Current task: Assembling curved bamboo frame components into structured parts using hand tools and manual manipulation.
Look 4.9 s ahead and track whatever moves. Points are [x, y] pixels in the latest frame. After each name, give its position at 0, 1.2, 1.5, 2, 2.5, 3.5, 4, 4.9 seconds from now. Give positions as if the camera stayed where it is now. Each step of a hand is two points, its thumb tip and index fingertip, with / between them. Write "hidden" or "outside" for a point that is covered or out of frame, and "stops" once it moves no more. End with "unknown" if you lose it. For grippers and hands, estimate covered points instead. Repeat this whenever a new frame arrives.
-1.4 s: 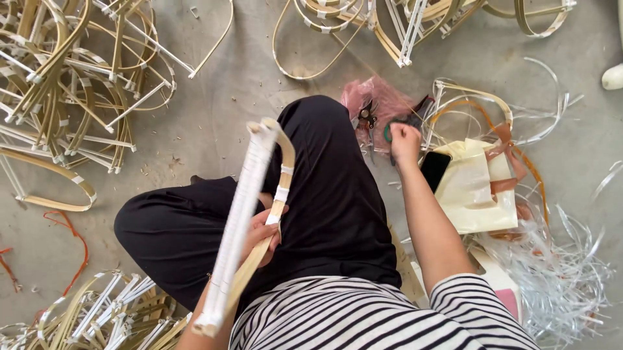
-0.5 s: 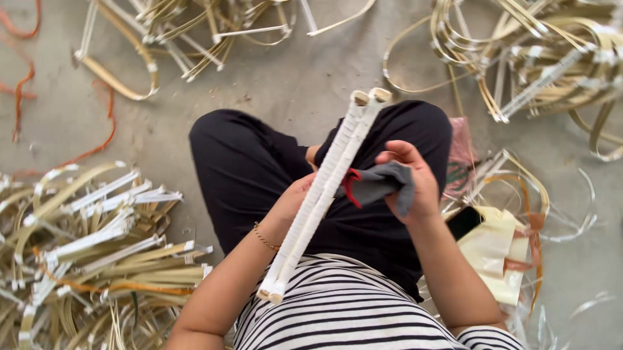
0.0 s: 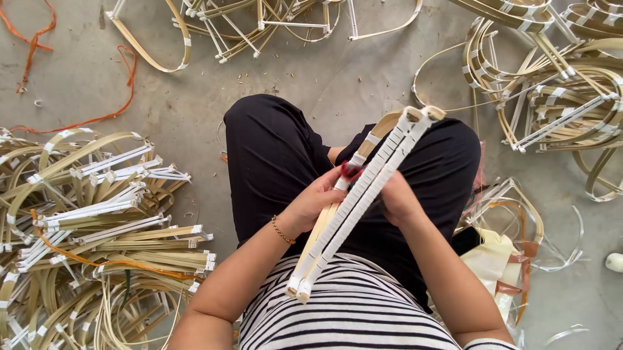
U-shaped bamboo frame with white crossbars: [358, 199] [355, 115] [377, 144] [384, 144] [372, 91] [396, 152] [382, 131] [401, 157]
gray work glove with red cuff: [354, 172] [356, 169] [352, 153] [348, 160] [364, 180] [362, 152] [476, 165] [476, 180]
left hand: [350, 193]/[360, 162] [341, 194]/[344, 181] [344, 194]/[350, 179] [342, 194]/[352, 179] [303, 138]/[298, 116] [340, 192]/[353, 174] [331, 166]/[336, 150] [350, 150]/[342, 125]
right hand: [365, 172]/[360, 173] [345, 164]/[357, 133] [357, 157]/[353, 156] [355, 151]/[362, 134] [361, 184]/[348, 165] [358, 154]/[381, 127] [483, 148]/[480, 144] [450, 171]/[439, 152]

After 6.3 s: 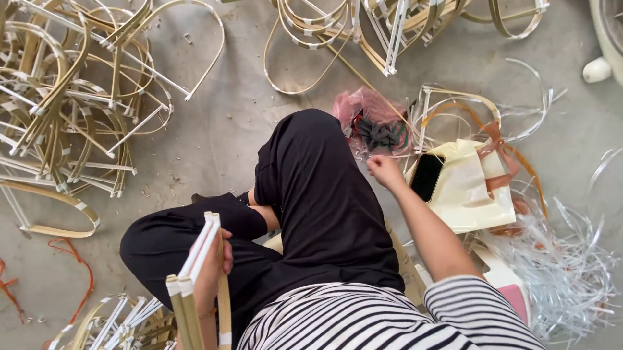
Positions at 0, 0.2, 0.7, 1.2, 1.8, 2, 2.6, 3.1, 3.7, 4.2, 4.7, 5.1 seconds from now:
U-shaped bamboo frame with white crossbars: [200, 282] [219, 282] [218, 279] [232, 289] [276, 332] [277, 344] [277, 348] [286, 343] [282, 336] [285, 332] [253, 282] [274, 312]
red-handled pruning shears: [352, 126] [352, 126] [366, 133] [385, 178] [363, 203] [352, 226] [319, 258] [313, 258] [316, 247] [321, 248] [320, 215] [274, 200]
left hand: [217, 230]/[229, 236] [233, 236]/[242, 238] [228, 236]/[243, 241] [245, 225]/[261, 230] [270, 233]/[278, 248] [270, 242]/[275, 255] [265, 248]/[275, 258] [274, 245]/[280, 255] [276, 242]/[288, 228] [285, 239]/[292, 241] [212, 220]/[217, 199] [236, 263]/[239, 235]
right hand: [368, 162]/[368, 163] [357, 158]/[371, 151] [357, 141]/[367, 146] [411, 166]/[403, 143] [393, 225]/[378, 182] [372, 269]/[357, 243] [345, 283]/[344, 270] [342, 280]/[336, 259] [352, 266]/[327, 218] [357, 269]/[329, 222] [336, 249]/[324, 219] [288, 239]/[276, 209]

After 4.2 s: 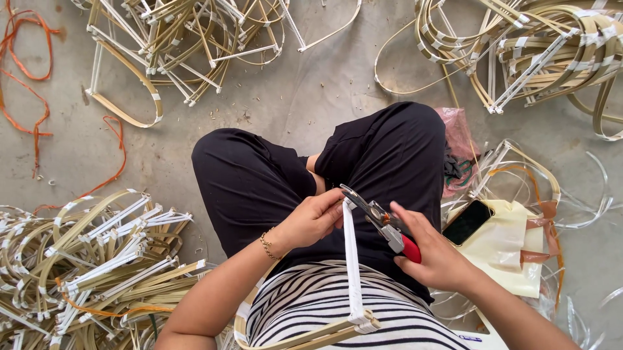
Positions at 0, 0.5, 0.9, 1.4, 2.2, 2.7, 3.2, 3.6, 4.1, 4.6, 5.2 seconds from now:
U-shaped bamboo frame with white crossbars: [316, 290] [297, 235] [303, 270] [310, 284] [310, 277] [319, 280] [317, 267] [305, 243] hidden hidden hidden
red-handled pruning shears: [385, 224] [386, 196] [354, 164] [400, 217] [406, 210] [398, 227] [391, 219] [457, 179] hidden hidden hidden
U-shaped bamboo frame with white crossbars: hidden hidden hidden hidden hidden hidden hidden hidden hidden [502, 60] [434, 141]
left hand: [345, 206]/[349, 210] [282, 163]/[293, 146] [298, 208]/[307, 185] [345, 202]/[346, 210] [340, 199]/[353, 186] [351, 200]/[362, 193] [352, 199]/[361, 197] [352, 190]/[364, 182] [193, 112]/[168, 98] [217, 155]/[197, 141] [316, 159]/[281, 114]
right hand: [399, 258]/[390, 206] [379, 235]/[376, 205] [343, 208]/[337, 178] [396, 262]/[387, 234] [402, 262]/[391, 222] [405, 271]/[397, 210] [398, 248]/[392, 213] [438, 214]/[430, 179] [429, 192]/[434, 183] [474, 86]/[501, 83] [479, 185]/[463, 158]

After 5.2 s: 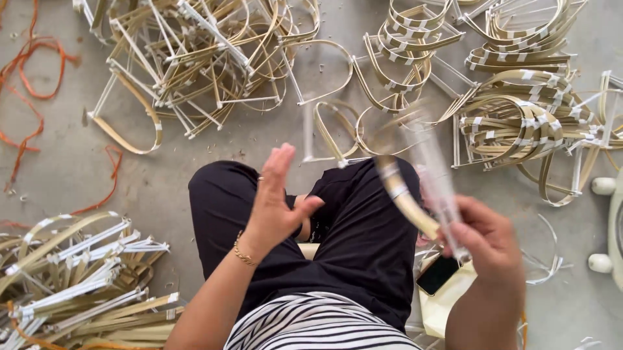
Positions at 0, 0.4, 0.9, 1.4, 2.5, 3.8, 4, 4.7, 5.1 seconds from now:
U-shaped bamboo frame with white crossbars: [419, 185] [319, 225] [325, 235] [331, 223] [368, 230] [331, 231] [322, 246] [328, 245] [344, 181]
left hand: [313, 191]/[287, 146] [267, 193]/[258, 170] [263, 202]/[264, 180] [263, 183]/[275, 163] [272, 247]/[278, 200] [321, 227]/[318, 216] [309, 243]/[305, 237] [313, 244]/[302, 247] [310, 193]/[320, 191]
right hand: [458, 227]/[443, 202] [378, 200]/[361, 195] [383, 229]/[377, 230] [378, 243]/[371, 235] [391, 182]/[388, 174] [341, 232]/[343, 213] [340, 250]/[341, 249] [345, 242]/[345, 251] [325, 236]/[339, 198]

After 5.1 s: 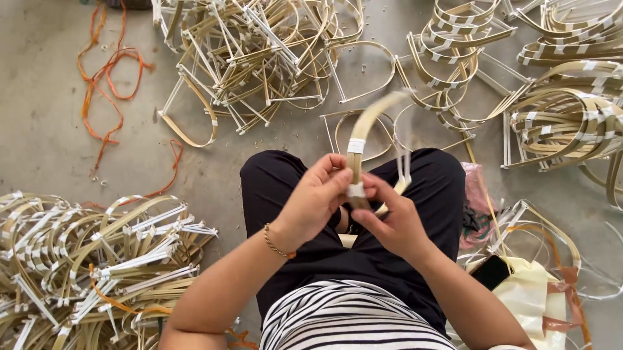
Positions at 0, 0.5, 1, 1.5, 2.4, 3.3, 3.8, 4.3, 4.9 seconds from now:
U-shaped bamboo frame with white crossbars: [375, 156] [366, 195] [361, 205] [347, 210] [355, 208] [340, 211] [344, 190] [340, 205] [332, 219]
left hand: [341, 167]/[351, 166] [353, 203]/[350, 181] [348, 166]/[362, 148] [332, 160]/[332, 162] [345, 212]/[341, 209] [320, 224]/[317, 175] [315, 191]/[328, 183] [323, 196]/[321, 181] [323, 222]/[312, 230]
right hand: [356, 208]/[370, 172] [381, 225]/[370, 201] [383, 171]/[373, 163] [352, 167]/[359, 168] [373, 216]/[371, 219] [375, 221]/[382, 212] [391, 190]/[406, 163] [375, 206]/[360, 219] [347, 224]/[351, 235]

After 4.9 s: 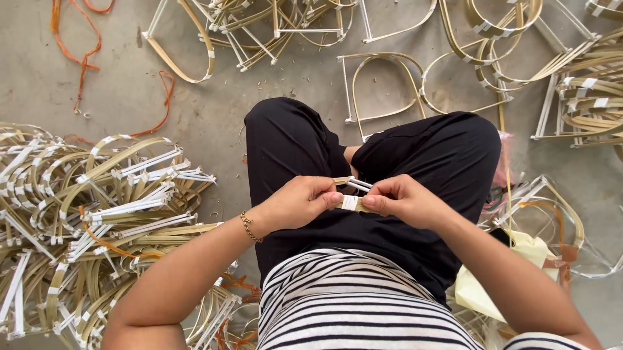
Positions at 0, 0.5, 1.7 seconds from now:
U-shaped bamboo frame with white crossbars: [350, 194] [362, 197] [345, 127]
left hand: [341, 198]/[328, 205] [339, 199]/[325, 208] [311, 127]/[327, 134]
right hand: [366, 201]/[368, 212] [396, 200]/[390, 205] [446, 189]/[455, 186]

